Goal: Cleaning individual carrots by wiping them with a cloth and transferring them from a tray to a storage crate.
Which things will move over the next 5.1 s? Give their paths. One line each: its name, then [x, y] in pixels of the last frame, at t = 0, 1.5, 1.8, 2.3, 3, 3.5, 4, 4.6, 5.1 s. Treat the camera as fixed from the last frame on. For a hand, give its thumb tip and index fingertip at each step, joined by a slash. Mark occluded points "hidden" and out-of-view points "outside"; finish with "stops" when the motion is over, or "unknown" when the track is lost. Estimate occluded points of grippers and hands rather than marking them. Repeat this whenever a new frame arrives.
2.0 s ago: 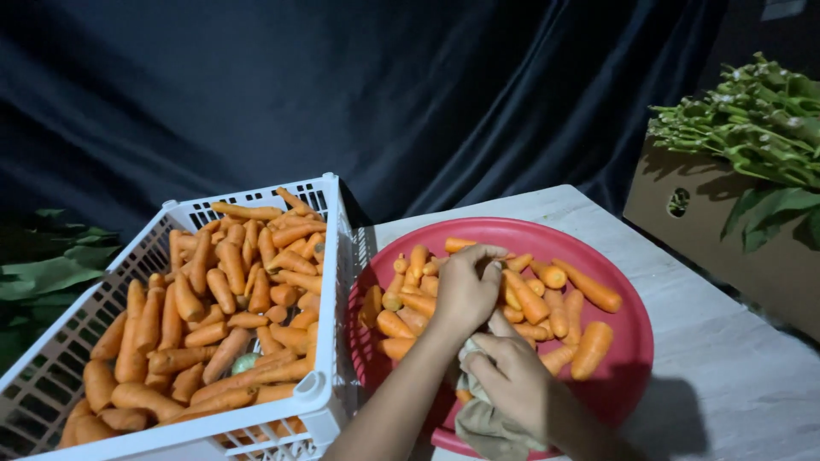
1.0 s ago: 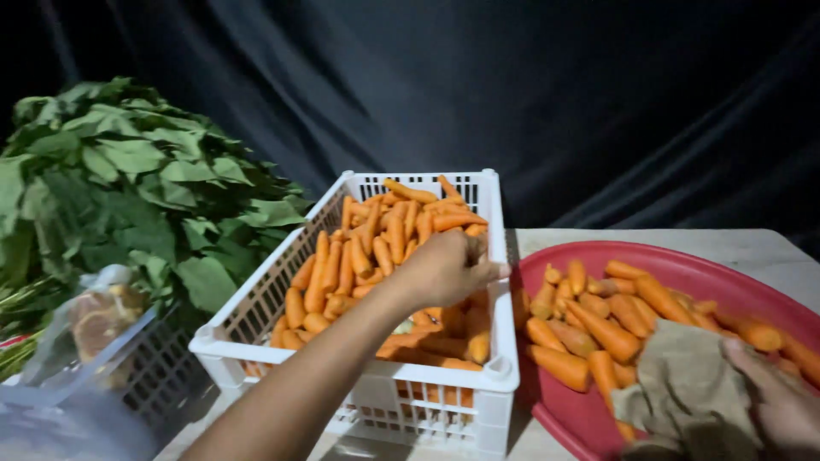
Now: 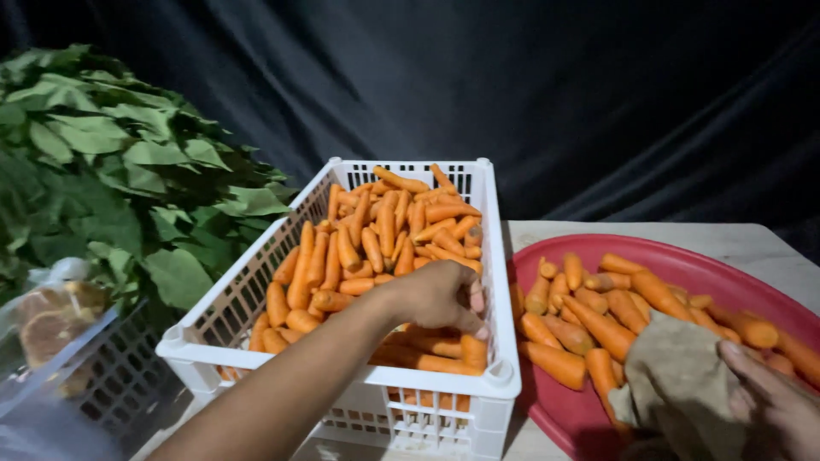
beige wiping cloth: [679, 387] [716, 438] [717, 436] [718, 450] outside outside outside outside outside
short stubby carrot: [474, 346] [700, 351] [694, 350] [695, 360] [723, 381] [718, 381] [740, 399] [743, 406] [695, 365]
left hand: [484, 338]/[474, 315] [707, 383]/[697, 348] [715, 386]/[694, 348] [707, 390]/[715, 346] [720, 415]/[742, 355] [713, 398]/[728, 363] [750, 426]/[760, 371] [735, 424]/[769, 386] [717, 396]/[704, 355]
right hand: [725, 345]/[683, 328] [745, 372]/[738, 360] [734, 376]/[744, 371] [737, 367]/[742, 318] [739, 367]/[727, 348] [768, 364]/[719, 319] [793, 353]/[727, 346] [765, 354]/[721, 337] [720, 368]/[697, 318]

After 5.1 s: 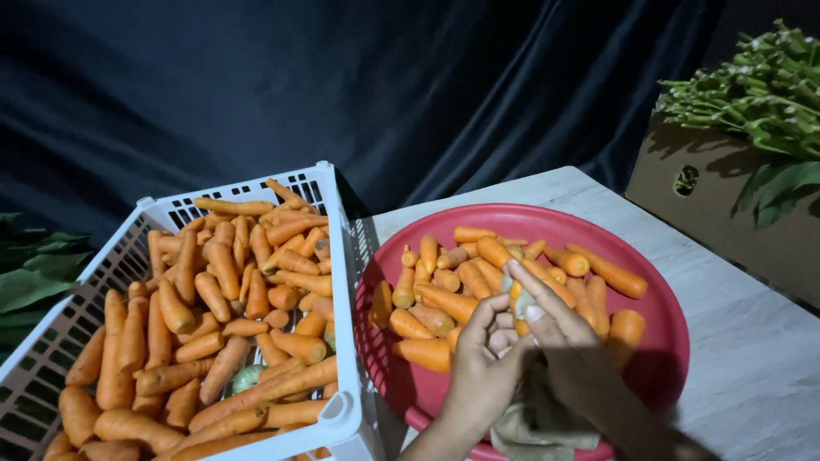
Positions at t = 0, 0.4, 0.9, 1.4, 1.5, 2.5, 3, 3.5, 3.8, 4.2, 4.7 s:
beige wiping cloth: [543, 410] [547, 402] [546, 405] [547, 407] [553, 405] [547, 390] [550, 393] [544, 404] [545, 401] [546, 392] [545, 392]
short stubby carrot: [520, 310] [545, 325] [524, 321] [524, 323] [532, 329] [535, 322] [542, 326] [524, 321] [517, 314] [528, 321] [518, 314]
left hand: [539, 332]/[524, 298] [545, 350]/[542, 301] [545, 344]/[541, 298] [546, 344]/[546, 305] [544, 353]/[546, 303] [538, 339]/[527, 300] [544, 346]/[537, 310] [532, 336]/[515, 307] [525, 326]/[504, 300] [531, 335]/[510, 304] [525, 329]/[507, 301]
right hand: [528, 310]/[511, 269] [553, 289]/[522, 276] [533, 303]/[506, 288] [529, 308]/[504, 291] [538, 299]/[510, 300] [559, 289]/[521, 271] [552, 289]/[515, 288] [530, 301]/[502, 289] [529, 307]/[503, 282] [540, 295]/[513, 280] [535, 304]/[507, 287]

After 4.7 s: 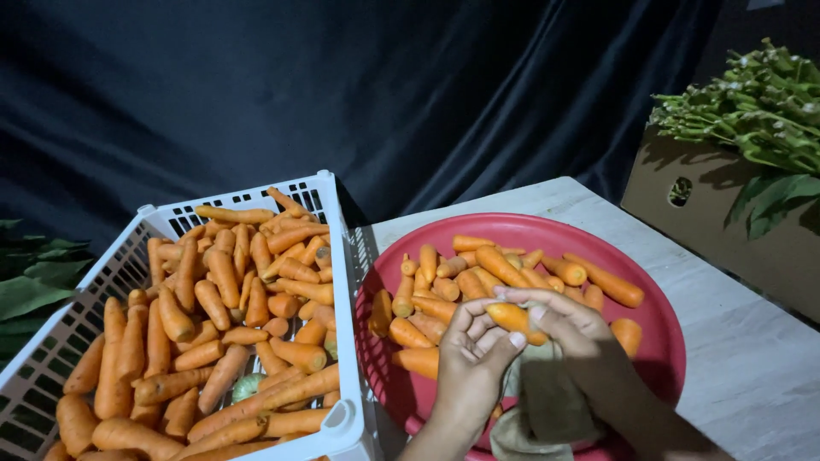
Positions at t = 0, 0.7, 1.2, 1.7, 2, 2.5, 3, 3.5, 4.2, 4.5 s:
short stubby carrot: [516, 321] [519, 326] [514, 321] [517, 327] [533, 334] [521, 329] [542, 339] [539, 334] [537, 339] [521, 322]
left hand: [524, 336]/[505, 309] [520, 331]/[508, 308] [515, 329]/[506, 300] [523, 333]/[509, 312] [534, 344]/[526, 309] [511, 325]/[511, 303] [538, 357]/[533, 311] [546, 353]/[537, 310] [540, 344]/[526, 309] [528, 334]/[511, 300]
right hand: [533, 312]/[505, 295] [531, 310]/[505, 295] [528, 319]/[498, 303] [530, 311]/[502, 291] [541, 302]/[515, 287] [540, 305]/[535, 260] [555, 292]/[525, 288] [550, 296]/[527, 286] [555, 295]/[540, 281] [529, 314]/[505, 288]

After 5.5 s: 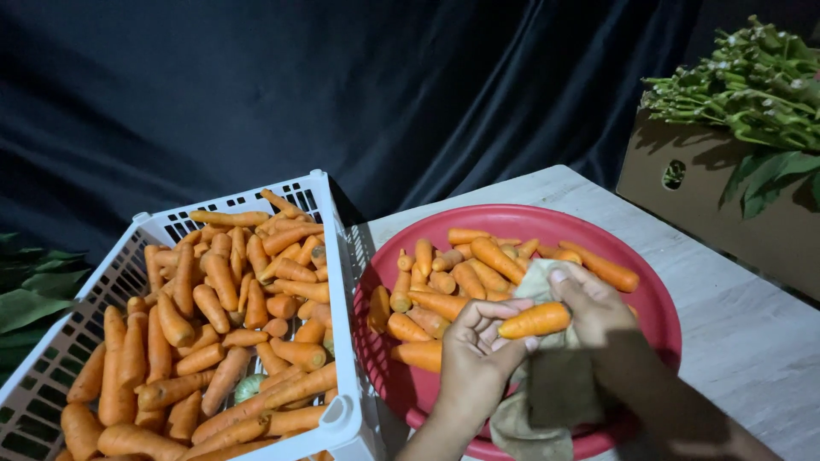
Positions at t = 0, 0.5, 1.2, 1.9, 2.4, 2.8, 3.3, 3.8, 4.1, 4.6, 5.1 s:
beige wiping cloth: [548, 382] [544, 391] [545, 382] [546, 377] [544, 387] [542, 400] [540, 398] [536, 400] [538, 400] [536, 400] [527, 401]
short stubby carrot: [534, 321] [520, 313] [529, 310] [523, 307] [538, 321] [516, 310] [513, 312] [504, 313] [517, 319] [513, 314] [482, 299]
left hand: [535, 340]/[514, 319] [530, 329]/[507, 312] [516, 318]/[512, 304] [506, 311]/[508, 299] [541, 342]/[522, 316] [526, 327]/[513, 300] [516, 322]/[512, 297] [498, 313]/[509, 297] [517, 322]/[517, 296] [512, 319]/[506, 289] [499, 313]/[468, 274]
right hand: [556, 274]/[544, 263] [537, 289]/[514, 272] [551, 276]/[527, 270] [553, 277]/[525, 264] [558, 276]/[516, 272] [531, 294]/[515, 259] [531, 291]/[511, 266] [516, 308]/[501, 274] [526, 297]/[505, 284] [519, 301]/[501, 279] [535, 303]/[497, 281]

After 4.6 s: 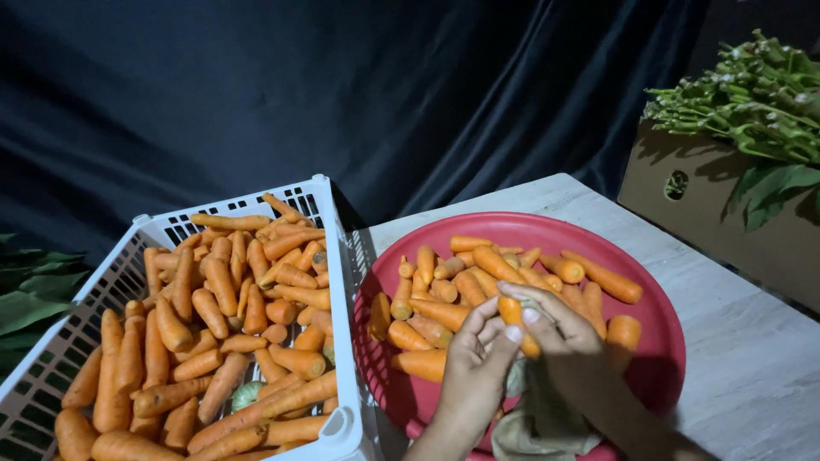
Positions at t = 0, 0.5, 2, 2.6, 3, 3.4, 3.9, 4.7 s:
beige wiping cloth: [541, 412] [532, 413] [529, 419] [531, 395] [538, 390] [538, 386] [535, 395] [534, 394]
short stubby carrot: [518, 324] [487, 308] [474, 286] [528, 249] [532, 255] [538, 261] stops
left hand: [517, 329]/[511, 298] [504, 324]/[473, 282] [470, 301]/[460, 303] [523, 258]/[512, 239] [534, 261]/[527, 247] [546, 271]/[537, 260] [517, 260]/[529, 258] [510, 348]/[504, 342]
right hand: [525, 311]/[506, 289] [540, 314]/[502, 291] [498, 344]/[485, 305] [513, 336]/[508, 293] [521, 330]/[516, 308] [526, 328]/[519, 300] [520, 328]/[511, 297] [522, 333]/[520, 317]

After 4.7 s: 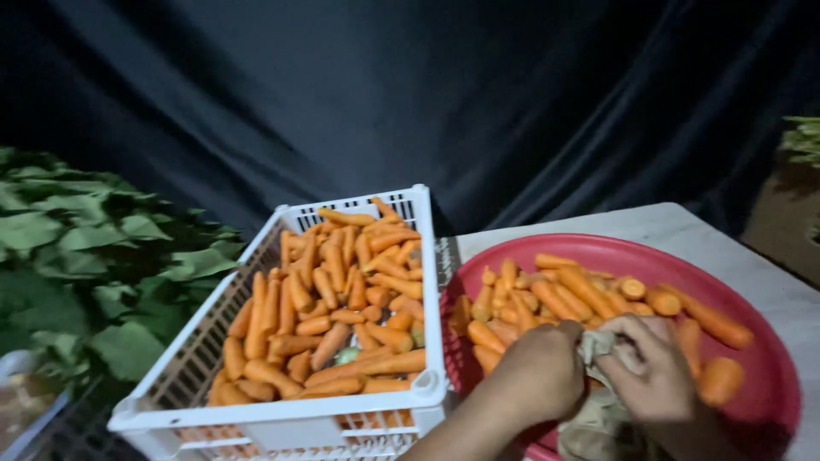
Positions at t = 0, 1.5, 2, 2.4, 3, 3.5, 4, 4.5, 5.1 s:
beige wiping cloth: [602, 412] [600, 372] [607, 366] [631, 361] [603, 396] [621, 384] [634, 392] [633, 396] [631, 389]
long slender carrot: [398, 286] [403, 274] [421, 212] [587, 314] [583, 353] [605, 350] [612, 349] [610, 366] [604, 346]
left hand: [580, 357]/[575, 353] [402, 281]/[389, 276] [424, 243]/[429, 228] [586, 353]/[596, 333] [586, 358]/[567, 307] [606, 388]/[606, 326] [588, 368]/[613, 333] [618, 390]/[621, 338] [601, 368]/[607, 336]
right hand: [596, 351]/[595, 335] [605, 334]/[604, 330] [621, 344]/[606, 333] [630, 317]/[614, 308] [589, 351]/[586, 337] [610, 330]/[590, 323] [655, 311]/[629, 322] [638, 318]/[617, 310] [666, 332]/[629, 287]

